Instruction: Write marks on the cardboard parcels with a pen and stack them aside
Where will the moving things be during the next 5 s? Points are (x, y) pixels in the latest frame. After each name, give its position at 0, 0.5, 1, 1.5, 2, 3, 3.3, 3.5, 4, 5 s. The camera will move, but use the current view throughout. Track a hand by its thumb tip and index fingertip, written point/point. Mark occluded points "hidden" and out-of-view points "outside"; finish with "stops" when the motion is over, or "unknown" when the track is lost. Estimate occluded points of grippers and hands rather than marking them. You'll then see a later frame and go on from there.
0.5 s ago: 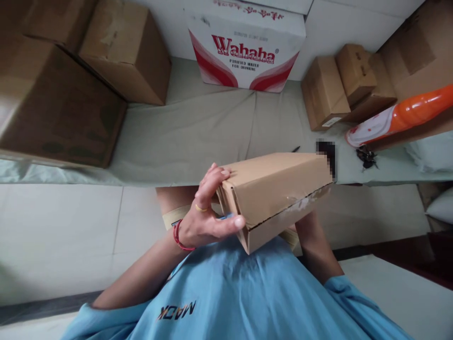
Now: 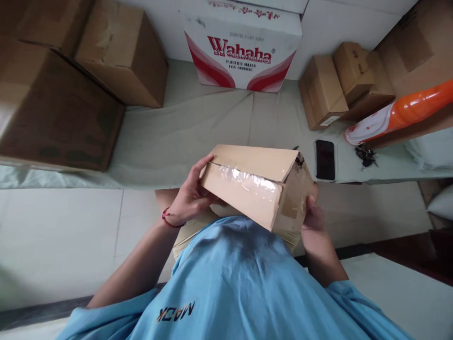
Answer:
brown cardboard parcel with a torn corner: (258, 187) (250, 170) (238, 155) stops
black and clear pen: (296, 147) (296, 147) (288, 155) (303, 149) (307, 112) (266, 92) (263, 89) (256, 85) (243, 76) (286, 140)
right hand: (308, 195)/(292, 185) (277, 200)/(270, 187) (295, 157)/(290, 151) (293, 151)/(297, 152) (293, 105)/(292, 124) (259, 112)/(266, 128) (261, 110)/(266, 127) (257, 108)/(263, 126) (254, 102)/(262, 120) (290, 139)/(286, 134)

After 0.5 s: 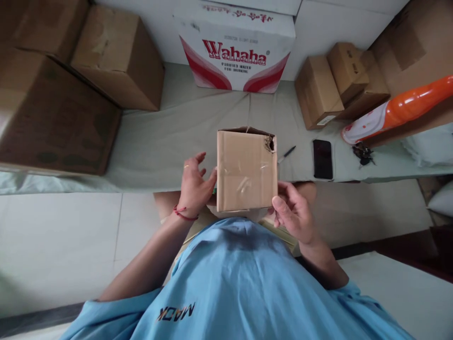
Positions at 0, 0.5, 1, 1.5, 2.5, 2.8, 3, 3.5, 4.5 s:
brown cardboard parcel with a torn corner: (246, 171) (233, 156) stops
black and clear pen: (286, 155) (285, 155) (299, 149) (297, 112) (250, 92) (246, 90) (237, 86) (221, 77) (281, 141)
left hand: (220, 166)/(205, 153) (254, 195)/(261, 172) (264, 193)/(267, 162) (261, 193)/(268, 160) (258, 193)/(261, 161) (258, 192)/(262, 162) (258, 193)/(261, 162) (258, 194)/(262, 162) (258, 192)/(262, 166)
right hand: (273, 201)/(267, 188) (293, 157)/(288, 151) (290, 151)/(294, 152) (286, 106)/(287, 124) (252, 114)/(260, 129) (254, 112)/(260, 128) (250, 110)/(258, 127) (247, 104)/(256, 121) (287, 139)/(282, 135)

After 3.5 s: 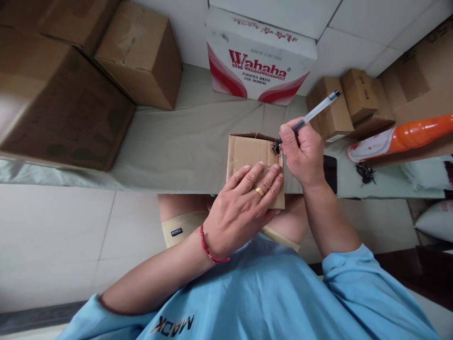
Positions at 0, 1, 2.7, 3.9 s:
brown cardboard parcel with a torn corner: (256, 171) (256, 172) (272, 174) (264, 184)
black and clear pen: (309, 118) (302, 158) (290, 163) (290, 163)
black smartphone: (331, 171) (331, 171) hidden (294, 178)
left hand: (275, 208)/(284, 178) (276, 206)/(284, 181) (266, 206)/(276, 200) (270, 209)/(279, 184)
right hand: (283, 123)/(282, 138) (299, 153)/(295, 148) unknown

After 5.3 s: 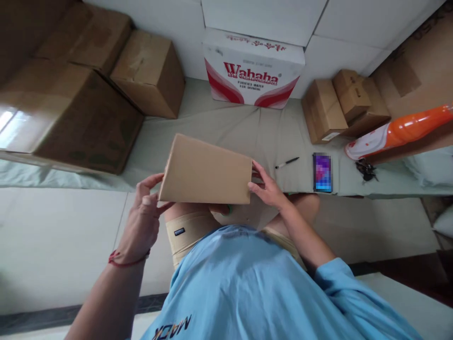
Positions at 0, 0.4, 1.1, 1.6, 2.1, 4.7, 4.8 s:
brown cardboard parcel with a torn corner: (207, 172) (212, 180) (336, 105) (361, 95) (390, 83) stops
taped brown cardboard parcel with a torn corner: (150, 74) (150, 74) (150, 74) (150, 74) (150, 74) (260, 219) (255, 219)
left hand: (154, 192)/(163, 177) (182, 192)/(177, 179) (210, 177)/(205, 171) (211, 182)/(212, 174) (208, 179)/(208, 174) (227, 193)/(226, 187) (225, 201)/(216, 188)
right hand: (249, 183)/(250, 161) (251, 190)/(245, 171) (346, 149)/(367, 129) unknown

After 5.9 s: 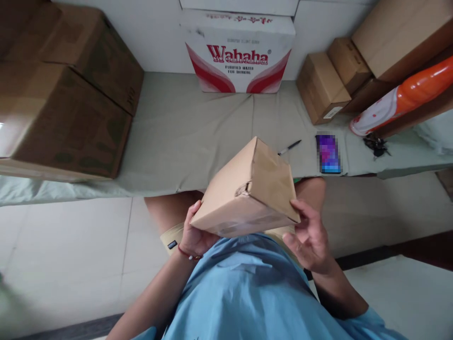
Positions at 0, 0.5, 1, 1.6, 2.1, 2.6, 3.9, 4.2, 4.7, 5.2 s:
taped brown cardboard parcel with a torn corner: (246, 191) (263, 177) (270, 189) (254, 182) (242, 191) (269, 191) (246, 159) (228, 160) stops
black and clear pen: (290, 147) (290, 147) (290, 147) (290, 147) (290, 147) (290, 147) (290, 147) (290, 147) (286, 141) (321, 146)
left hand: (203, 202)/(218, 200) (192, 193)/(223, 204) (219, 206)/(222, 198) (214, 197)/(218, 184) (182, 195)/(198, 199) (230, 249)/(231, 216) (213, 177)/(215, 168) (200, 180)/(192, 166) (238, 154)/(237, 140) (254, 169)/(241, 135)
right hand: (283, 236)/(292, 201) (304, 203)/(305, 188) (310, 197)/(311, 184) (306, 212)/(300, 189) (273, 244)/(280, 212) (319, 197)/(318, 182) (284, 185)/(281, 169) (276, 180)/(267, 167) (295, 145)/(290, 137) (309, 150)/(315, 155)

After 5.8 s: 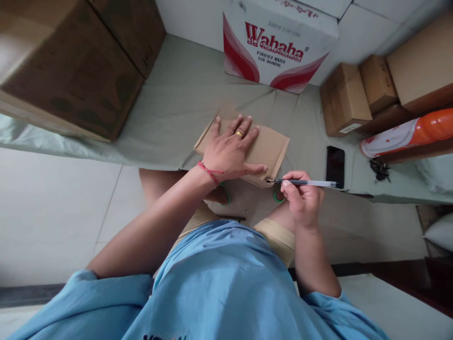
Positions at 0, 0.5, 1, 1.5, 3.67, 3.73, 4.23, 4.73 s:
black and clear pen: (304, 182) (297, 184) (296, 182) (299, 183) (300, 156) stops
right hand: (284, 180)/(284, 180) (275, 181)/(274, 180) (275, 180)/(274, 179) (276, 180)/(276, 180) (304, 160)/(306, 167) (311, 162)/(314, 165) (324, 172)/(343, 175) unknown

